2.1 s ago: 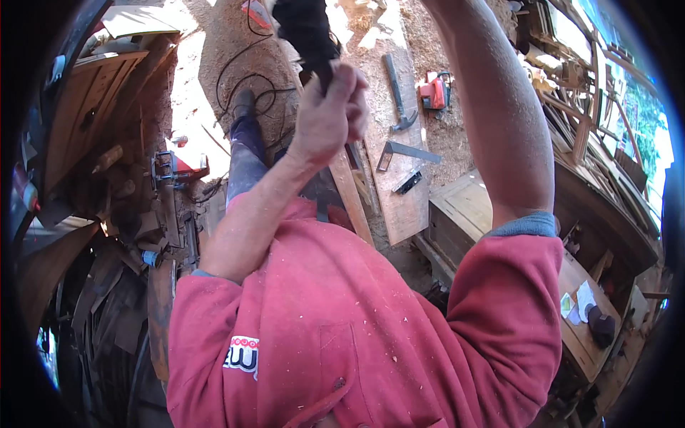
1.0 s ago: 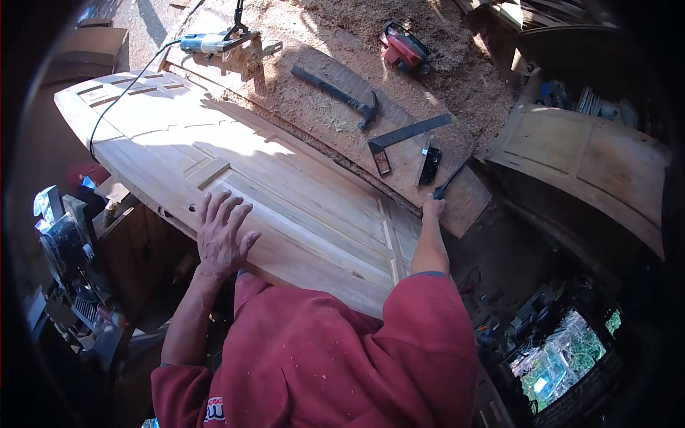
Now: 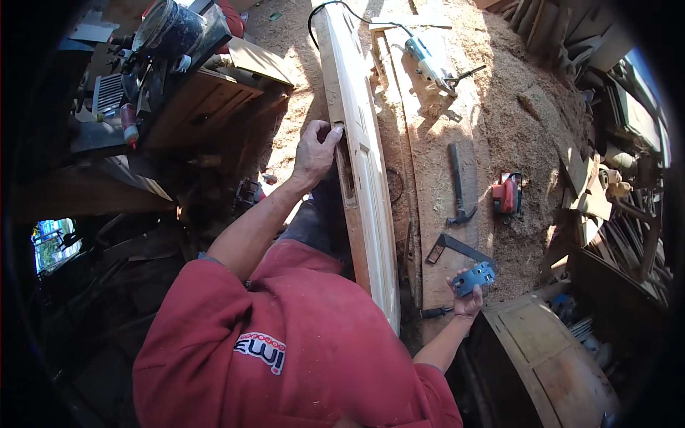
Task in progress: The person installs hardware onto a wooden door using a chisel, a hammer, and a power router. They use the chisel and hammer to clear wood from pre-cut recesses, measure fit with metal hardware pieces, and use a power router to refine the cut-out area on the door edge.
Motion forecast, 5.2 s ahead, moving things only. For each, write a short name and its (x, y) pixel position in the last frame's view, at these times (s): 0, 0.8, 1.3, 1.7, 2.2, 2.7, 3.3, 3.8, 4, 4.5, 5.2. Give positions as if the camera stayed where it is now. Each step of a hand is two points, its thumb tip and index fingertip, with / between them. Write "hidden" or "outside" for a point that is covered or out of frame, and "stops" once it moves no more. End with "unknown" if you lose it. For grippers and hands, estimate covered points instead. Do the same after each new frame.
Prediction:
metal mortise lock: (472, 279) (365, 191) (339, 140) (341, 147) (345, 151) (346, 162) (337, 165) (351, 164) (353, 164) (352, 165) (360, 166)
claw hammer: (457, 190) (457, 190) (457, 190) (457, 190) (457, 190) (457, 190) (457, 190) (462, 217) (424, 244) (385, 254) (395, 245)
left hand: (338, 128)/(332, 133) (315, 165)/(321, 170) (328, 153)/(333, 148) (342, 144)/(339, 139) (350, 140)/(346, 134) (339, 142)/(340, 132) (351, 174)/(340, 140) (361, 167)/(348, 136) (365, 166)/(351, 135) (363, 165)/(351, 136) (369, 166)/(354, 139)
right hand: (476, 282)/(474, 269) (360, 223)/(371, 202) (346, 173)/(356, 141) (344, 179)/(361, 146) (345, 180)/(367, 151) (362, 172)/(366, 158) (464, 174)/(462, 181) (458, 228)/(467, 211) (420, 263)/(433, 230) (392, 262)/(394, 232) (398, 254)/(400, 226)

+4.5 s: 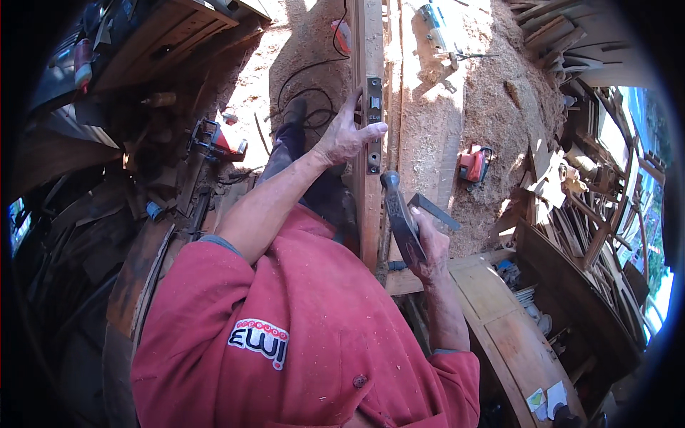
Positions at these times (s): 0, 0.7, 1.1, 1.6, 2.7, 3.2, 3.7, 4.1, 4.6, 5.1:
claw hammer: (405, 225) (415, 216) (401, 208) (418, 123) (422, 104) (426, 108) (403, 112) (400, 101) (409, 110) (417, 117)
right hand: (403, 229)/(412, 203) (410, 222)/(417, 196) (405, 228)/(412, 200) (416, 142)/(422, 118) (412, 134)/(423, 110) (414, 141)/(420, 118) (405, 147)/(411, 120) (402, 137)/(410, 111) (400, 137)/(409, 107) (410, 148)/(424, 122)

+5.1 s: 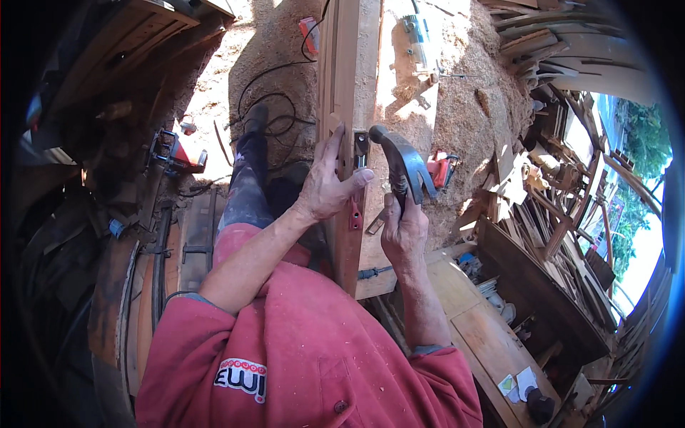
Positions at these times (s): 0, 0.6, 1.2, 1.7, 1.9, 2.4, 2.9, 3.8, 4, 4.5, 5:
metal mortise lock: (359, 180) (336, 178) (286, 180) (302, 176) (319, 176) (342, 173) (345, 171) (373, 168) (370, 167) (376, 167) (376, 171)
claw hammer: (404, 173) (403, 182) (402, 167) (419, 186) (419, 186) (419, 186) (409, 167) (400, 289) (399, 268) (406, 277) (395, 270)
left hand: (372, 176)/(337, 127) (339, 185)/(331, 167) (287, 165)/(289, 157) (308, 199)/(309, 191) (322, 199)/(323, 194) (345, 193)/(344, 195) (352, 193)/(341, 201) (374, 192)/(355, 193) (373, 192)/(357, 193) (376, 191)/(362, 192) (377, 190)/(365, 194)
right hand: (392, 201)/(408, 174) (398, 192)/(409, 180) (394, 178)/(404, 169) (334, 224)/(337, 204) (334, 229)/(343, 205) (383, 185)/(390, 174) (400, 168)/(405, 171) (389, 272)/(401, 255) (393, 267)/(395, 254) (397, 268)/(404, 252) (394, 264)/(402, 246)

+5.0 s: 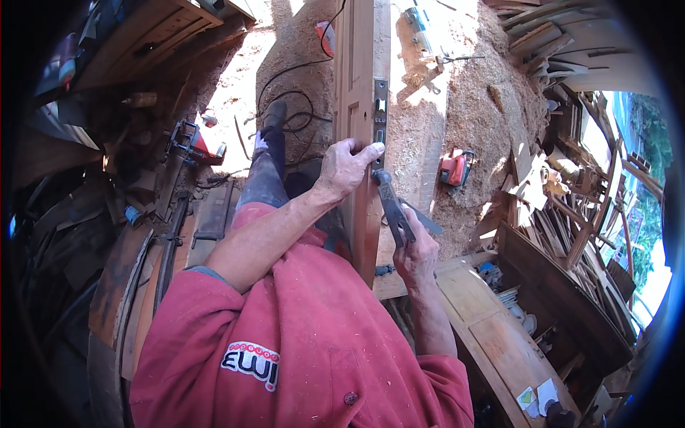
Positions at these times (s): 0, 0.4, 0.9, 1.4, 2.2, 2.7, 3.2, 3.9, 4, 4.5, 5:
metal mortise lock: (379, 131) (377, 133) (372, 140) (355, 142) (354, 135) (356, 131) (357, 128) (373, 116) (376, 127) (391, 146) (422, 124)
claw hammer: (396, 215) (392, 209) (400, 219) (426, 153) (379, 56) stops
left hand: (380, 147)/(370, 157) (377, 151)/(371, 159) (367, 160)/(364, 163) (342, 154)/(349, 164) (341, 163)/(345, 161) (350, 175)/(346, 162) (357, 167)/(344, 135) (372, 139)/(359, 116) (374, 141)/(366, 118) (351, 121)/(350, 94) (315, 99)/(338, 81)
right hand: (401, 230)/(408, 206) (396, 235)/(404, 208) (391, 238)/(397, 219) (422, 169)/(430, 159) (361, 127)/(357, 100) (363, 121)/(357, 100) (355, 101)/(363, 88) (373, 171)/(400, 110) (358, 196)/(393, 122) (371, 174)/(413, 130) (409, 130)/(432, 124)

